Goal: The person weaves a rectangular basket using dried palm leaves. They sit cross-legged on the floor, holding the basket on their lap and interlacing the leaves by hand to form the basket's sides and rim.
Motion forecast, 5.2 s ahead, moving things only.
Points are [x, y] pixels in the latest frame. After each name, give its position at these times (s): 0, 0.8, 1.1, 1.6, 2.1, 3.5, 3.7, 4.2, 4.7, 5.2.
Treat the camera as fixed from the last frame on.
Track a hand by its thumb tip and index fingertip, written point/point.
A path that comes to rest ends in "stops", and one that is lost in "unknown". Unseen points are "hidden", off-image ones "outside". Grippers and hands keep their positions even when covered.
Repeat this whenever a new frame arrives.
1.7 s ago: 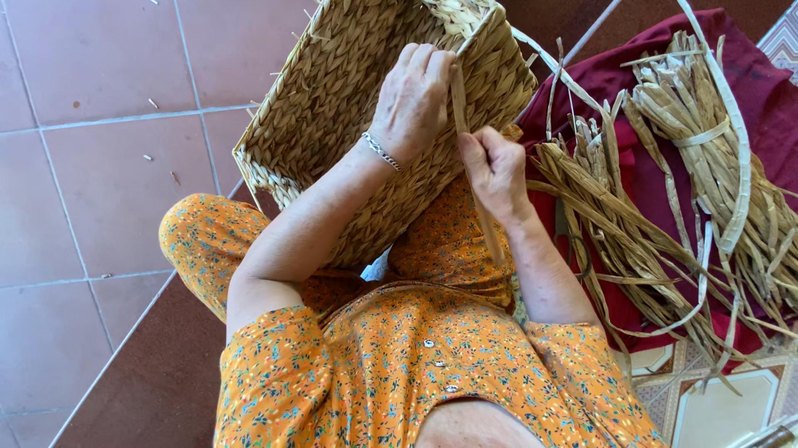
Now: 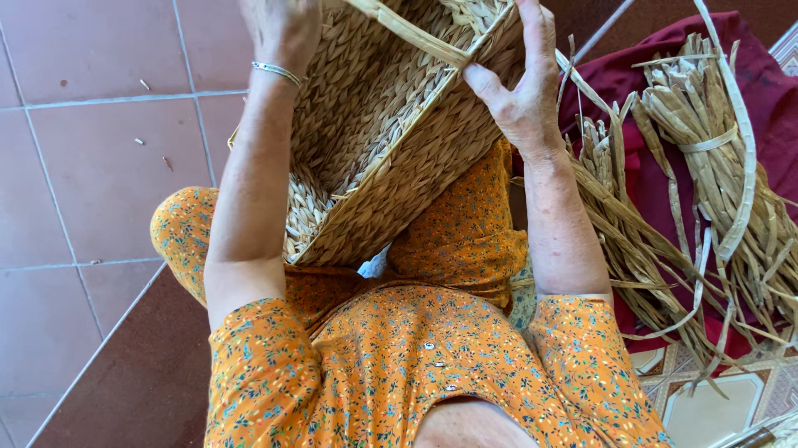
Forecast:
rectangular woven basket: [387, 124] [390, 123] [389, 122] [392, 122] [397, 122] [391, 106] [388, 108] [388, 115] stops
flat dried palm leaf strip: [401, 27] [404, 42] [407, 32] [411, 34] [487, 139] [452, 155] [382, 157] [408, 39] [411, 42] [414, 45]
left hand: outside [464, 59]/[458, 45] [459, 53]/[461, 35] [456, 47]/[461, 35] [462, 70]/[472, 50] [458, 95]/[445, 78] [456, 62]/[449, 62] [362, 7]/[360, 12] unknown
right hand: [473, 72]/outside [468, 69]/[525, 0] [471, 68]/[503, 52] [478, 74]/[488, 81] [515, 228]/[516, 225] [448, 169]/[464, 173] [475, 113]/[478, 103] [457, 83]/outside [474, 77]/[529, 0] [460, 84]/[531, 7]

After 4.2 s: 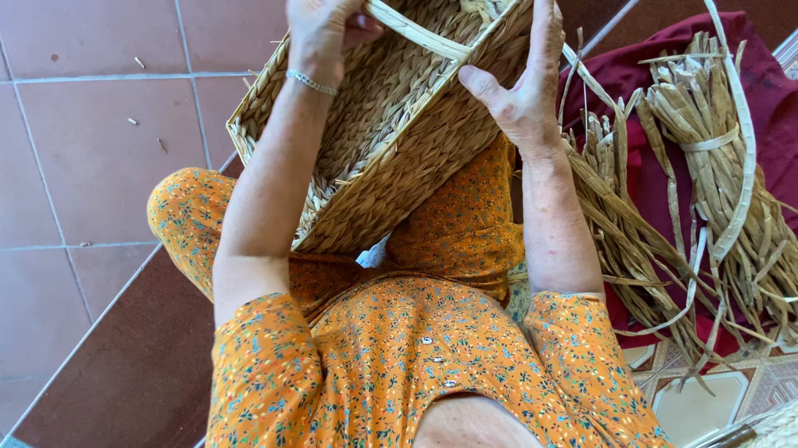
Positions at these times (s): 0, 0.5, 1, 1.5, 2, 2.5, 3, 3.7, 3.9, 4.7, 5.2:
flat dried palm leaf strip: [411, 30] [415, 33] [418, 37] [425, 34] [429, 37] [480, 105] [469, 134] [468, 150] [459, 145] [412, 42] [410, 39]
right hand: [462, 78]/outside [479, 73]/outside [465, 80]/[542, 2] [455, 79]/[533, 12] [456, 78]/[464, 79] [518, 139]/[521, 144] [488, 199]/[495, 171] [455, 135]/[465, 155] [447, 153]/[462, 174] [458, 99]/[548, 1] [467, 92]/[553, 1]

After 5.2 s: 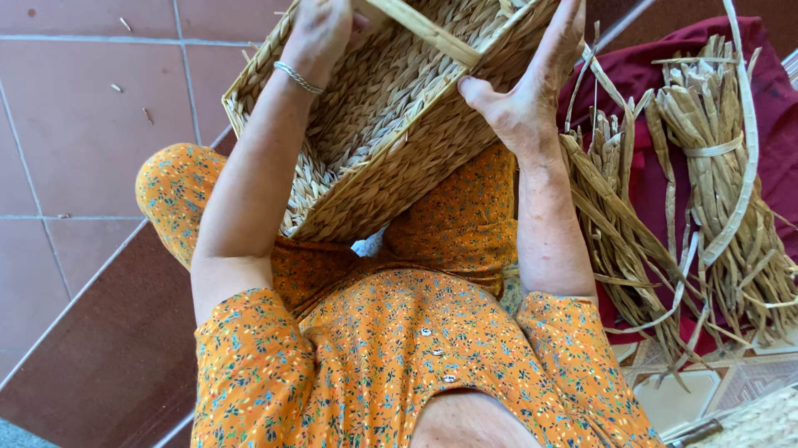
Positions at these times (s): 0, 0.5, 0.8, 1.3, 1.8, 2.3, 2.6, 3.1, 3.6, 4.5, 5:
flat dried palm leaf strip: [421, 27] [436, 39] [457, 45] [447, 49] [474, 121] [473, 135] [469, 155] [464, 153] [460, 156] [430, 36] [435, 36]
left hand: outside [450, 62]/[448, 37] [462, 66]/[464, 49] [452, 65]/[457, 57] [456, 75]/[473, 55] [462, 72]/[475, 54] [468, 80]/[473, 49] [466, 82]/[465, 66] [468, 80]/[453, 70] outside unknown
right hand: [477, 88]/outside [464, 93]/[574, 4] [461, 85]/[576, 3] [456, 88]/[480, 87] [507, 174]/[509, 178] [490, 202]/[512, 174] [466, 133]/[467, 138] [458, 146]/[472, 162] [456, 155]/[464, 173] [470, 89]/[518, 3] [475, 91]/[522, 1]

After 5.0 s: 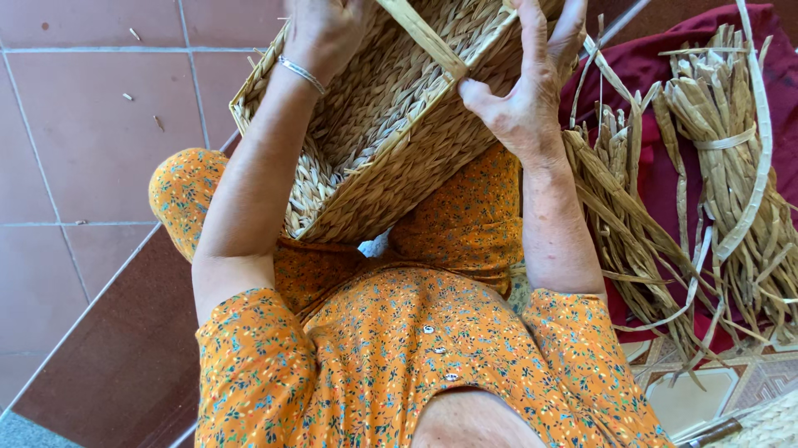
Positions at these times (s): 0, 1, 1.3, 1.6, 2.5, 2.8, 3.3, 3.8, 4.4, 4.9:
flat dried palm leaf strip: [436, 34] [446, 35] [437, 41] [439, 56] [476, 110] [457, 143] [464, 147] [398, 31] [418, 52] [418, 47]
right hand: [477, 89]/outside [470, 84]/outside [459, 84]/[500, 70] [466, 103]/[476, 108] [476, 138]/[475, 128] [447, 132]/[454, 150] [453, 143]/[459, 162] [469, 71]/[467, 46] [466, 73]/[466, 59] [456, 89]/[465, 47]

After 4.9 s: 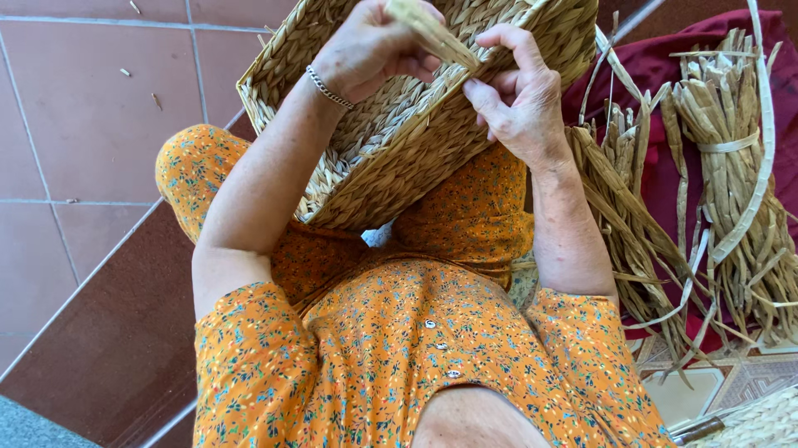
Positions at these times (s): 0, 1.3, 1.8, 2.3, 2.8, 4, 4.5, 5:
flat dried palm leaf strip: [434, 35] [443, 32] [448, 29] [470, 122] [473, 139] [438, 134] [432, 50] [434, 49]
left hand: [424, 25]/[435, 28] [454, 68]/[458, 52] [450, 62]/[457, 53] [451, 79]/[455, 55] [458, 92]/[454, 75] [455, 89]/[448, 79] [418, 24]/[418, 30] [401, 30]/[398, 29]
right hand: [471, 82]/[483, 38] [462, 82]/[473, 77] [466, 85]/[468, 88] [487, 180]/[492, 179] [481, 136]/[479, 133] [447, 144]/[456, 158] [463, 84]/[475, 36] [459, 88]/[480, 36]

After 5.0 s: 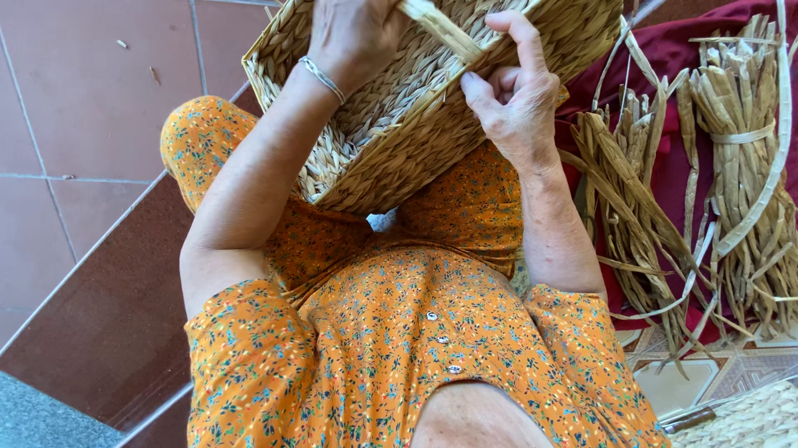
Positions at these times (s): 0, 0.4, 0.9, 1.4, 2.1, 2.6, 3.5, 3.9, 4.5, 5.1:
flat dried palm leaf strip: [443, 30] [441, 37] [446, 34] [452, 29] [459, 35] [474, 119] [460, 112] [424, 56] [449, 56] [442, 46]
left hand: [408, 8]/[404, 7] [443, 60]/[448, 36] [453, 64]/[453, 45] [461, 66]/[456, 36] [454, 57]/[473, 47] [454, 78]/[459, 54] [459, 81]/[450, 68] [453, 62]/[456, 66] [415, 69]/[432, 46] [434, 48]/[433, 39]
right hand: [469, 75]/[494, 19] [470, 72]/[496, 22] [468, 74]/[495, 22] [475, 79]/[515, 13] [461, 82]/[468, 80] [489, 162]/[496, 161] [450, 128]/[463, 150] [469, 82]/[461, 76] [450, 93]/[473, 29] [455, 91]/[469, 37]

